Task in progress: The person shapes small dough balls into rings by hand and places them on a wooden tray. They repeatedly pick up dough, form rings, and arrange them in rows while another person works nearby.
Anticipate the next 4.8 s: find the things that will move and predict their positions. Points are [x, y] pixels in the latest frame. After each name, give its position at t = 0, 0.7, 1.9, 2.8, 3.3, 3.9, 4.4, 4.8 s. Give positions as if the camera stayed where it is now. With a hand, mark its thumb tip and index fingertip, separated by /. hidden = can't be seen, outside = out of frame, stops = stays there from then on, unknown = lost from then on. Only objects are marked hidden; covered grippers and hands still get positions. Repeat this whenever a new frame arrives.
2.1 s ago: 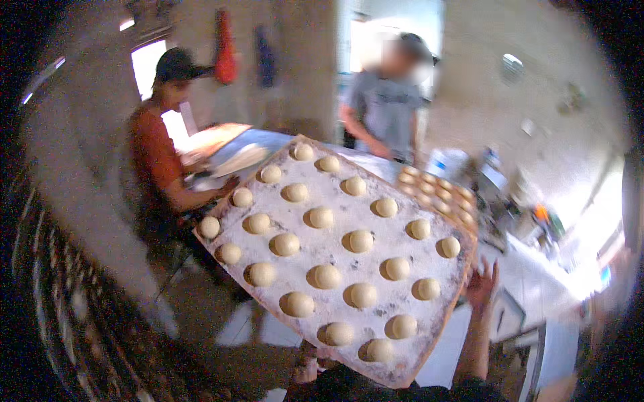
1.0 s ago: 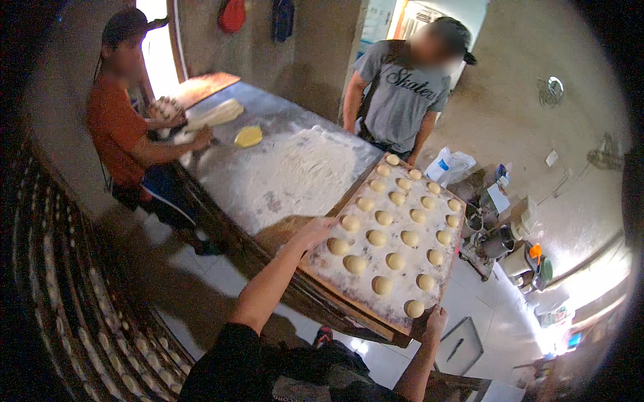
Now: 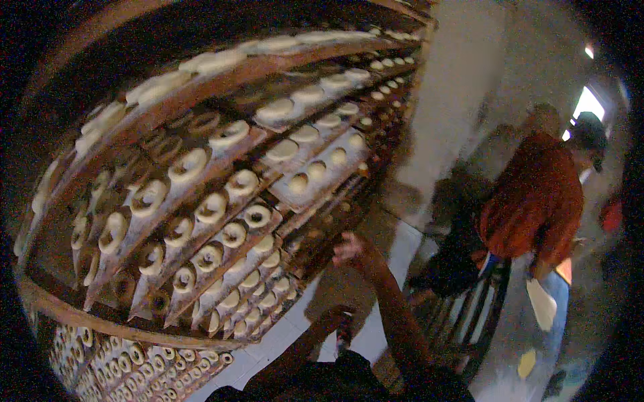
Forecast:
floured wooden tray: [320, 169] [354, 182] outside hidden hidden hidden outside outside
left hand: [348, 317]/[354, 309] [304, 229]/[309, 214] outside outside outside outside [435, 388]/[441, 385] [306, 361]/[305, 360]
right hand: [354, 241]/[349, 234] [404, 220]/[395, 213] unknown

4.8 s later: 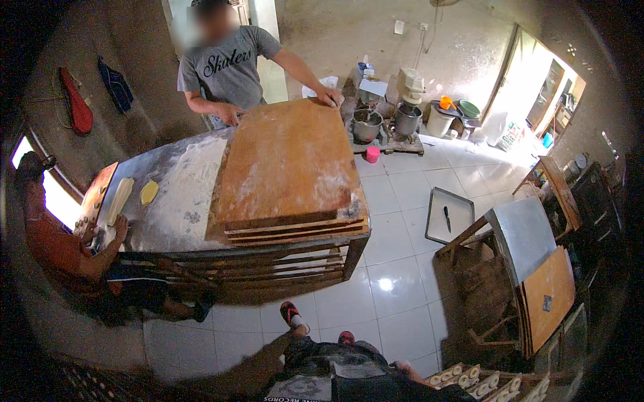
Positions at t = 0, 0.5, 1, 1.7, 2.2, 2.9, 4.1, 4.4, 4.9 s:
dough piece: hidden hidden hidden hidden hidden [243, 235] [188, 223] hidden hidden
dough piece: hidden hidden hidden hidden hidden [251, 229] [196, 219] [184, 208] [170, 213]
left hand: [278, 361]/[279, 362] [252, 312]/[254, 310] [218, 236]/[221, 227] [193, 244]/[198, 242] [197, 248]/[199, 246] [245, 247]/[240, 238] [182, 235]/[189, 226] [172, 210]/[175, 206] [176, 220]/[174, 210]
right hand: [391, 368]/[388, 365] [372, 290]/[371, 291] [299, 222]/[301, 216] [372, 199]/[371, 202] [318, 235]/[313, 240] [252, 240]/[254, 228] [201, 223]/[206, 217] [188, 213]/[194, 204] [186, 208]/[188, 192]

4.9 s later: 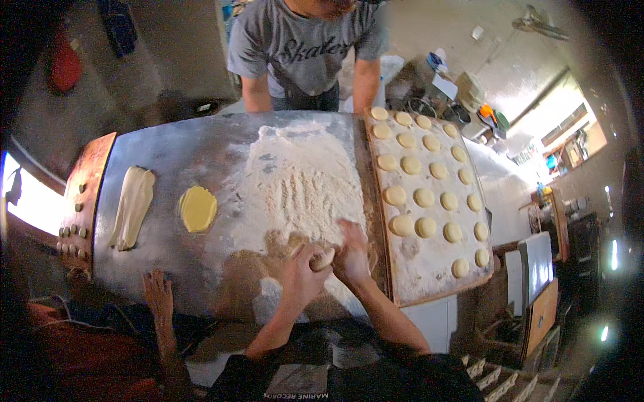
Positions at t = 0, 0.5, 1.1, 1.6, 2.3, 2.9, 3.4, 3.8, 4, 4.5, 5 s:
dough piece: [322, 259] [336, 257] [428, 275] [456, 276] [422, 281] [415, 280] stops
dough piece: [402, 225] [402, 225] [402, 225] [402, 225] [402, 225] [401, 219] [289, 218] [295, 224] stops
dough piece: [426, 227] [426, 227] [426, 227] [426, 227] [426, 227] [421, 223] [333, 217] [325, 230] [323, 241] [334, 255] [410, 255]
left hand: [327, 265]/[319, 248] [331, 263]/[326, 249] [403, 262]/[407, 255] [431, 261]/[429, 250] [403, 259]/[379, 246] [402, 221]/[394, 207] [296, 220]/[287, 211] [323, 236]/[311, 228] [324, 250]/[313, 238] [327, 251]/[316, 232] [391, 245]/[385, 238]
right hand: [333, 242]/[340, 222] [332, 271]/[330, 244] [433, 252]/[416, 244] [461, 255]/[433, 240] [415, 263]/[424, 236] [417, 220]/[425, 212] [342, 218]/[344, 208] [331, 234]/[332, 216] [326, 246]/[329, 222] [342, 234]/[332, 221] [424, 231]/[397, 217]

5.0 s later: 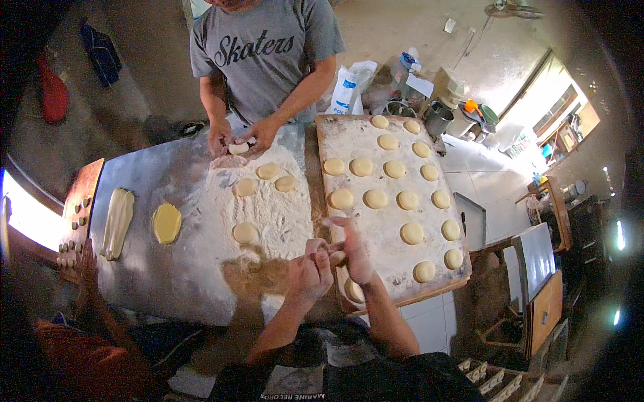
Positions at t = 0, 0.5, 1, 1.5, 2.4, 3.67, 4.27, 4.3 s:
dough piece: [335, 258] [378, 255] [382, 248] [359, 246] [354, 245] stops
dough piece: [341, 199] [341, 199] [341, 199] [341, 199] [339, 204] [273, 249] stops
dough piece: [412, 233] [412, 233] [412, 233] [412, 233] [395, 226] [252, 240] [330, 256] [334, 256]
left hand: [323, 249]/[320, 242] [370, 236]/[367, 233] [374, 222]/[368, 218] [340, 215]/[314, 207] [344, 207]/[332, 194] [248, 240]/[234, 213] [306, 246]/[306, 240] [311, 247]/[311, 241]
right hand: [355, 233]/[333, 221] [407, 229]/[379, 219] [375, 229]/[364, 211] [355, 223]/[366, 195] [387, 226]/[400, 210] [268, 219]/[265, 212] [342, 227]/[324, 220] [360, 223]/[337, 217]

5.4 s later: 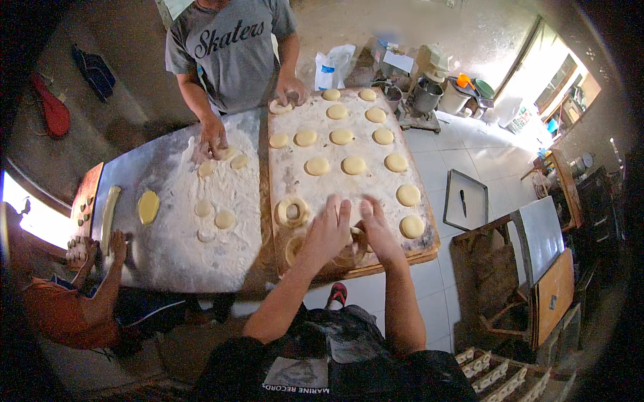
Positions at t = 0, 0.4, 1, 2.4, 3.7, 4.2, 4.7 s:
dough piece: [352, 239] [342, 244] [337, 245] stops
dough piece: hidden hidden [378, 236] [241, 240] stops
dough piece: [412, 227] [412, 227] [412, 226] [194, 194] [346, 198] [337, 199] [338, 201]
left hand: [352, 208]/[342, 192] [328, 250]/[321, 215] [391, 247]/[386, 233] [202, 200]/[194, 185] [340, 185]/[337, 181] [333, 167]/[317, 163] [333, 208]/[317, 181]
right hand: [364, 205]/[363, 197] [352, 245]/[365, 211] [413, 223]/[424, 220] [208, 198]/[206, 183] [384, 176]/[350, 164] [348, 167]/[350, 162] [340, 196]/[353, 170]

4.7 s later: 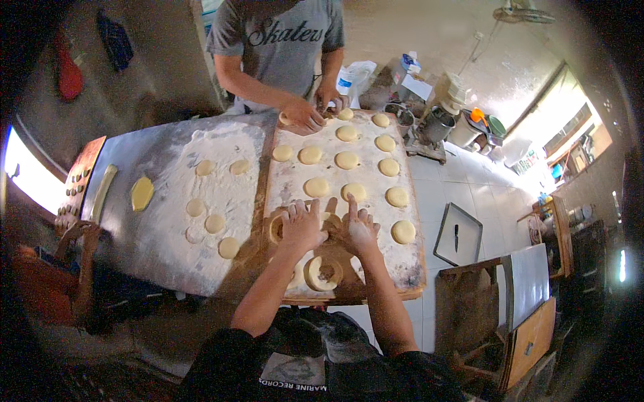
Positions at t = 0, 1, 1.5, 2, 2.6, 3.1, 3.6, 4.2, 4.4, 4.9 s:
dough piece: [228, 247] [228, 247] [228, 247] [228, 247] [228, 247] [228, 247] [228, 247] [228, 247] [228, 247] [216, 242]
dough piece: [317, 187] [199, 188] [206, 191] stops
dough piece: [404, 232] [231, 189] [199, 197] [184, 202] [271, 227] [376, 259] [372, 277] [369, 270] [366, 275] [366, 275]
left hand: [326, 232]/[314, 201] [208, 185]/[205, 176] [206, 204]/[204, 196] [185, 206]/[184, 188] [258, 213]/[261, 213] [371, 237]/[370, 236] [382, 239]/[371, 229] [360, 277]/[360, 238] [281, 258]/[275, 233] [214, 251]/[212, 247]
right hand: [335, 221]/[352, 196] [240, 193]/[243, 183] [216, 196]/[220, 175] [204, 189]/[211, 182] [323, 200]/[290, 183] [402, 249]/[382, 223] [397, 239]/[405, 233] [371, 272]/[398, 242] [290, 265]/[289, 248] [216, 245]/[223, 231]

